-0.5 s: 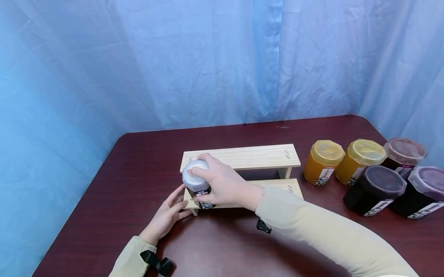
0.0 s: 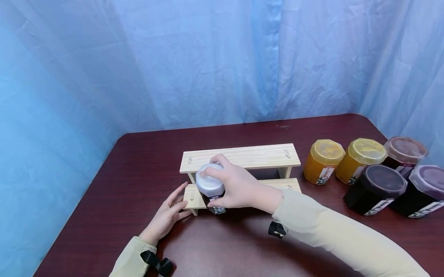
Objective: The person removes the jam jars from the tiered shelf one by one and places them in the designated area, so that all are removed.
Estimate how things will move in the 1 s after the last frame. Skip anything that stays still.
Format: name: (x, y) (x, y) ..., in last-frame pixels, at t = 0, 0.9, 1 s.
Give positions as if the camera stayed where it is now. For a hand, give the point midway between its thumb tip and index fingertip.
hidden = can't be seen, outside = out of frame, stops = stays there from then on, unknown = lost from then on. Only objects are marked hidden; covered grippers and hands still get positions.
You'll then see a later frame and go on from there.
dark jam jar with white lid: (212, 187) (255, 183) hidden
right hand: (209, 190) (249, 188) unknown

